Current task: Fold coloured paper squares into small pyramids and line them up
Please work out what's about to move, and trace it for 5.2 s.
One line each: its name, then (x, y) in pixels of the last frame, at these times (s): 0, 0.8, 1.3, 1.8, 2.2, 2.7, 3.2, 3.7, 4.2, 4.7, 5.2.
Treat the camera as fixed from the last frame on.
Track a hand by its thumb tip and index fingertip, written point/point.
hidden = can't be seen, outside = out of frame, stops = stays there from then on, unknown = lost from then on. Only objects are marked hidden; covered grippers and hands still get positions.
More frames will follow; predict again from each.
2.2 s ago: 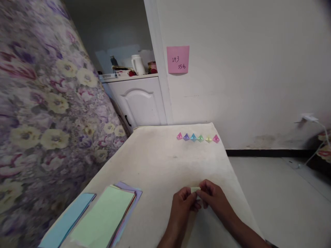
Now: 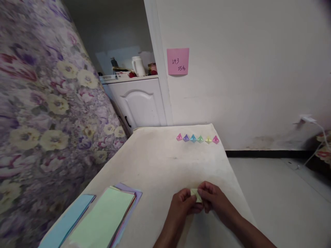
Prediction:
left hand: (198, 195)/(198, 196) (194, 193)/(195, 200) (194, 200)/(196, 204) (194, 195)/(194, 195) (192, 194)/(193, 195) (190, 189)/(191, 191) (189, 194)/(192, 192) (189, 193)/(193, 191) (192, 194)/(196, 196) (191, 193)/(195, 195) (189, 196)/(194, 196)
right hand: (198, 189)/(201, 194) (196, 200)/(194, 195) (194, 199)/(194, 198) (194, 195)/(197, 197) (195, 194)/(198, 197) (197, 194)/(198, 198) (197, 196)/(197, 198) (196, 194)/(196, 197) (196, 193)/(197, 195) (199, 191)/(198, 190) (202, 192)/(198, 190)

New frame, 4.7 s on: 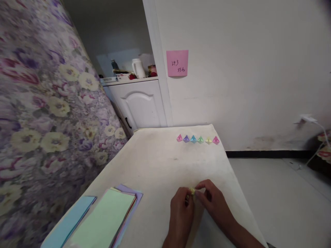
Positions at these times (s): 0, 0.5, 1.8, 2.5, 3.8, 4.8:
yellow folded paper pyramid: (193, 192) (194, 195) hidden (195, 202) (200, 202) (201, 202)
left hand: (191, 195)/(195, 196) (189, 197)/(193, 198) (193, 201)/(196, 205) (188, 196)/(193, 200) (190, 196)/(192, 203) (195, 198)/(195, 202)
right hand: (199, 192)/(198, 191) (202, 193)/(198, 191) (204, 201)/(199, 200) (201, 197)/(199, 202) (208, 198)/(201, 187) (207, 199)/(202, 194)

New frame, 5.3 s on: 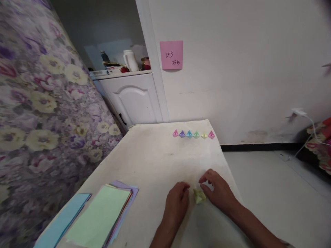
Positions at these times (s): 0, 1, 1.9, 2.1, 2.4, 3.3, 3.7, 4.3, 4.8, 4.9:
yellow folded paper pyramid: (200, 196) (196, 197) (201, 197) (201, 197) (199, 195) (187, 201) (183, 202) (185, 202) (189, 206) (189, 205)
left hand: (185, 191)/(190, 190) (189, 195)/(197, 194) (191, 195)/(197, 195) (188, 193)/(192, 191) (189, 194)/(193, 194) (177, 182)/(190, 181) (171, 182)/(186, 181) (175, 181)/(188, 184) (183, 183)/(193, 189) (183, 183)/(194, 189)
right hand: (204, 185)/(202, 184) (202, 192)/(200, 197) (213, 192)/(207, 192) (209, 191)/(206, 192) (202, 194)/(202, 195) (203, 192)/(196, 188) (199, 196)/(192, 193) (196, 201)/(187, 200) (194, 202)/(192, 208) (194, 202)/(192, 207)

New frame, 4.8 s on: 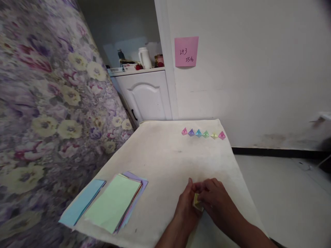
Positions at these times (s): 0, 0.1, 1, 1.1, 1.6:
yellow folded paper pyramid: (198, 201) (198, 201) (210, 186) (212, 187) (218, 186)
left hand: (192, 179)/(202, 186) (192, 179)/(203, 186) (192, 178)/(199, 182) (196, 180)/(199, 182) (211, 186)/(217, 185)
right hand: (202, 199)/(201, 204) (203, 198)/(201, 203) (216, 186)/(213, 185) (218, 183)/(214, 179) (228, 176)/(224, 175)

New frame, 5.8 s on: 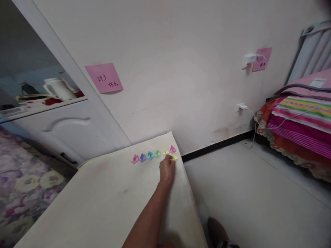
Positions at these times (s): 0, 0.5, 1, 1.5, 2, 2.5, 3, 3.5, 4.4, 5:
yellow folded paper pyramid: (174, 158) (177, 164) stops
left hand: (172, 162)/(174, 159) (169, 173)/(171, 172) (146, 227)/(149, 224) outside outside outside outside outside outside outside

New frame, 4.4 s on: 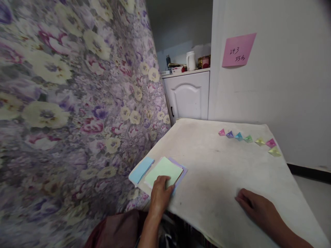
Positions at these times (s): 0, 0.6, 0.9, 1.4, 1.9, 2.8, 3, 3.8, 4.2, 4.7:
light green paper square: (164, 171) (164, 171) (164, 170) (164, 169) (164, 167) (234, 183) (237, 180) (245, 177) (247, 167) (245, 166)
left hand: (171, 186)/(172, 179) (171, 185)/(171, 179) (171, 184)/(171, 179) (168, 182)/(172, 180) (168, 176)/(170, 176) (226, 196)/(229, 188) (213, 183)/(214, 174) (236, 170)/(233, 166) (242, 166)/(226, 150) (242, 170)/(235, 161)
right hand: (238, 199)/(244, 206) (239, 199)/(245, 205) (238, 198)/(244, 205) (238, 198)/(244, 205) (239, 198)/(245, 204) (249, 188)/(238, 181) (255, 184)/(244, 177) (268, 179)/(254, 173) (268, 168)/(260, 166) (264, 169)/(262, 168)

